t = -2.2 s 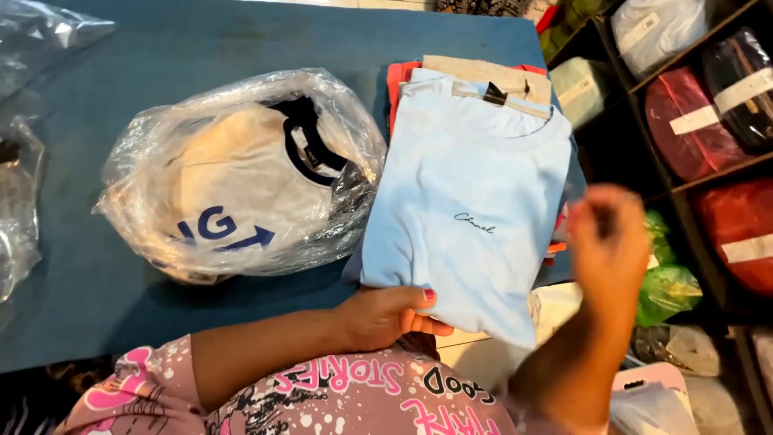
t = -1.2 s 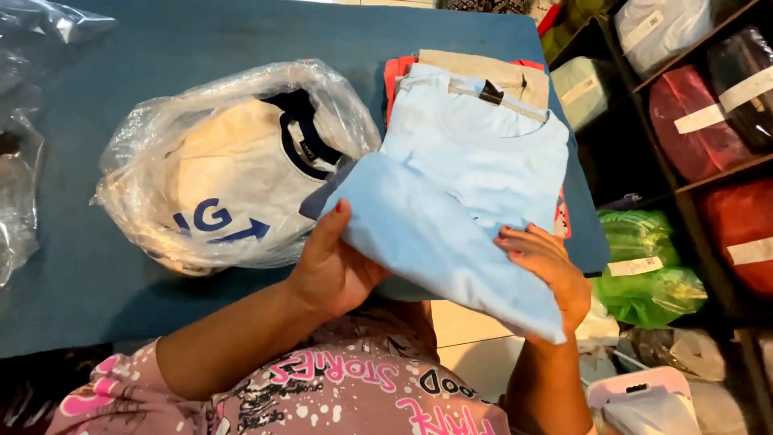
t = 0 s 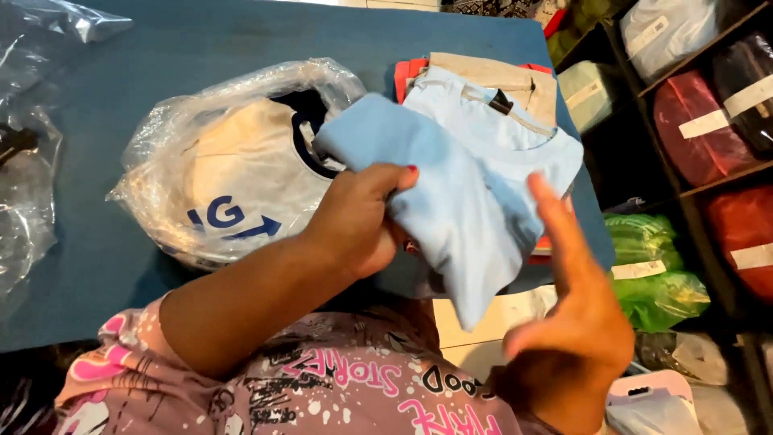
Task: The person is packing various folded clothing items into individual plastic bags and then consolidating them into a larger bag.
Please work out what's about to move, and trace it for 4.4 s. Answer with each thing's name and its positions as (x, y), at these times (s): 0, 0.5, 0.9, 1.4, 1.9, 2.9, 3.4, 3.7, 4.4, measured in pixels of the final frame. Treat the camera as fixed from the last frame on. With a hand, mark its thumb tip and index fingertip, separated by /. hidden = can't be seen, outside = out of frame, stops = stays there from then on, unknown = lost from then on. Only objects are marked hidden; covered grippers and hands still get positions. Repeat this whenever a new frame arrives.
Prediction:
light blue and slate folded T-shirts: (457, 181) (485, 110) (419, 165) (411, 169) (229, 151) (268, 154) (236, 165) (260, 162) (253, 179)
clear plastic bag of shirts: (242, 167) (242, 167) (242, 167) (242, 167) (266, 160) (223, 158) (223, 159) (240, 158) (228, 183)
left hand: (411, 173)/(400, 181) (353, 71)/(384, 70) (404, 89)/(406, 58) (143, 159)/(71, 136) (135, 135)/(149, 127) (79, 138)/(91, 125) (106, 231)/(93, 247) (158, 248)/(157, 248) (109, 286)/(113, 277)
right hand: (516, 357)/(542, 199) (499, 150)/(513, 117) (408, 182)/(421, 134) (505, 102)/(477, 53) (232, 224)/(206, 212) (158, 174)/(169, 167) (166, 200)/(156, 184) (203, 217)/(176, 204) (167, 253)/(165, 246)

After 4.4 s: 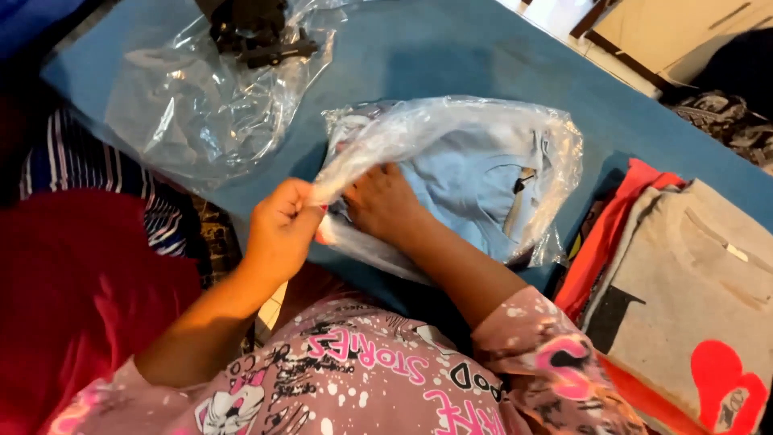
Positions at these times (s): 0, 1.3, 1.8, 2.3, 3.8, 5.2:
light blue and slate folded T-shirts: (453, 187) (447, 174) (457, 168) (449, 168) (440, 168) (476, 163)
clear plastic bag of shirts: (449, 187) (476, 192) (477, 167) (483, 168) (459, 179) (473, 167)
left hand: (315, 211)/(323, 207) (520, 243)/(527, 179) (455, 218)/(467, 169) (385, 69)/(407, 54) (349, 230)/(356, 237) (368, 96)/(369, 94)
right hand: (348, 202)/(351, 195) (620, 215)/(638, 216) (514, 131)/(535, 95) (436, 165)/(450, 128) (369, 232)/(375, 228) (391, 126)/(402, 110)

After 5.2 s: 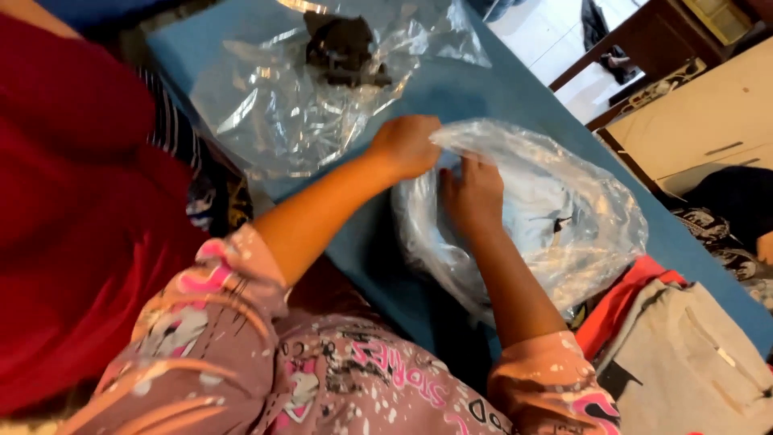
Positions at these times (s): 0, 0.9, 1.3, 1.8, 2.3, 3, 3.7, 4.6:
light blue and slate folded T-shirts: (513, 220) (503, 219) (497, 224) stops
clear plastic bag of shirts: (517, 224) (519, 236) (497, 247) (496, 241) (512, 215) (512, 221) (522, 228) (522, 228)
left hand: (440, 139)/(438, 137) (456, 197)/(463, 131) (465, 278)/(476, 273) (526, 268)/(549, 224) (525, 180)/(537, 142) (457, 197)/(478, 171) (487, 291)/(467, 264) outside
right hand: (445, 169)/(460, 158) (413, 234)/(423, 209) (528, 301)/(571, 283) (531, 261)/(548, 245) (565, 195)/(577, 167) (488, 268)/(514, 225) (489, 309)/(502, 276) outside

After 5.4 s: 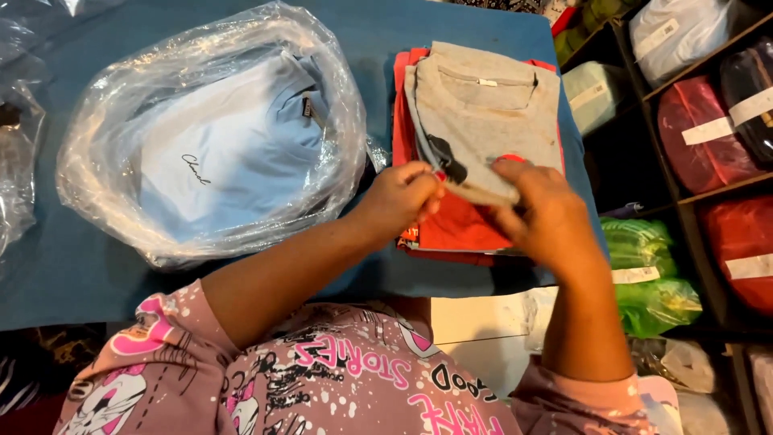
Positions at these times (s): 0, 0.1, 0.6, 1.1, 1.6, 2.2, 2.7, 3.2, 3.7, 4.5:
grey folded T-shirts with red heart: (486, 127) (489, 113) (461, 182) (432, 216) (427, 156) (226, 135) (227, 144) (241, 138) (227, 137) (237, 142)
clear plastic bag of shirts: (215, 135) (215, 135) (215, 135) (215, 135) (215, 135) (215, 135) (215, 135) (205, 137) (202, 132) (163, 143)
left hand: (437, 184)/(443, 196) (444, 180)/(450, 188) (328, 223)/(407, 227) (396, 260)/(405, 267) (317, 242)/(340, 231) (138, 139)/(132, 134) (87, 132)/(44, 91) (85, 100)/(95, 110) (153, 224)/(150, 245) (112, 242)/(71, 204)
right hand: (493, 211)/(494, 166) (519, 182)/(516, 146) (411, 249)/(423, 201) (482, 154)/(506, 139) (498, 139)/(522, 99) (284, 113)/(304, 83) (197, 129)/(173, 86) (154, 193)/(140, 161) (191, 220)/(150, 162) (202, 204)/(181, 169)

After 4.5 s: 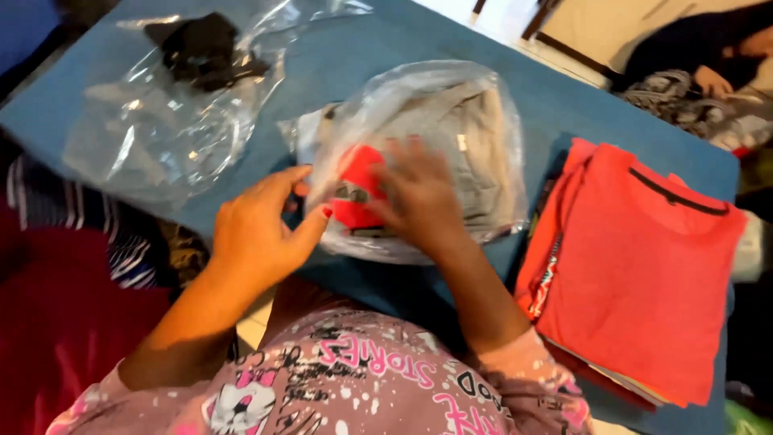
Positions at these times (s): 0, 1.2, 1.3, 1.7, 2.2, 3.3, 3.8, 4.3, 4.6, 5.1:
grey folded T-shirts with red heart: (423, 167) (403, 164) (405, 163) (408, 168) (414, 172) (409, 173) (416, 170) (409, 167) (412, 169) (428, 166)
clear plastic bag of shirts: (413, 163) (395, 165) (402, 162) (417, 153) (425, 157) (420, 170) (412, 153) (417, 154) (422, 150) (411, 151)
left hand: (322, 215)/(310, 174) (480, 190)/(474, 152) (483, 186)/(477, 149) (423, 83)/(422, 49) (327, 87)/(338, 82) (384, 281)/(385, 277) (352, 197)/(344, 142) (315, 122)/(312, 121) (324, 121)/(327, 121) (414, 185)/(412, 139)
right hand: (369, 204)/(373, 171) (522, 95)/(517, 93) (528, 93)/(524, 89) (415, 140)/(433, 109) (369, 161)/(380, 129) (427, 228)/(426, 174) (352, 217)/(341, 190) (328, 181)/(329, 137) (332, 177)/(331, 137) (486, 163)/(534, 129)

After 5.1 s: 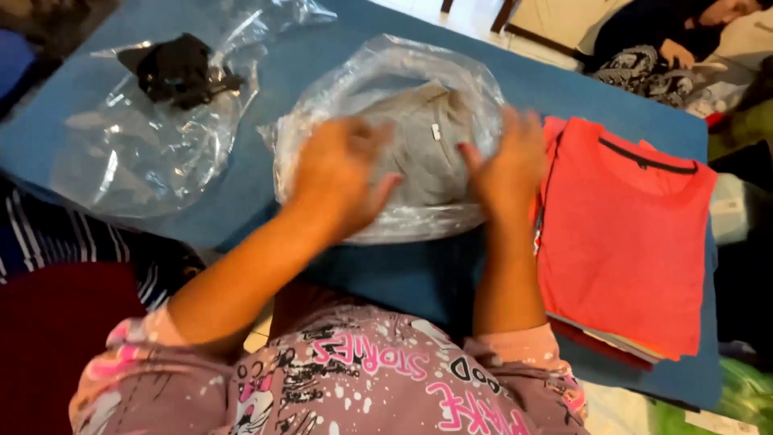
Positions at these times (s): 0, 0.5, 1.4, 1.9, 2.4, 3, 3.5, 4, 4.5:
grey folded T-shirts with red heart: (405, 151) (397, 152) (398, 162) (394, 164) (405, 163) stops
coral folded T-shirts with black neck trim: (622, 236) (622, 236) (622, 236) (622, 236) (622, 236) (623, 228) (693, 200) (585, 272) (580, 276)
clear plastic bag of shirts: (386, 139) (403, 140) (398, 155) stops
left hand: (393, 171)/(386, 127) (465, 142)/(459, 138) (437, 231)/(453, 182) (438, 217)/(442, 173) (518, 292)/(508, 297) (538, 267)/(535, 278) (552, 244)/(561, 249) (527, 297)/(538, 294) (531, 318)/(538, 300)
right hand: (464, 148)/(506, 110) (530, 141)/(539, 120) (506, 213)/(545, 157) (455, 206)/(454, 172) (577, 314)/(584, 278) (575, 312)/(593, 267) (764, 264)/(766, 244) (687, 272)/(704, 255) (679, 243)/(677, 253)

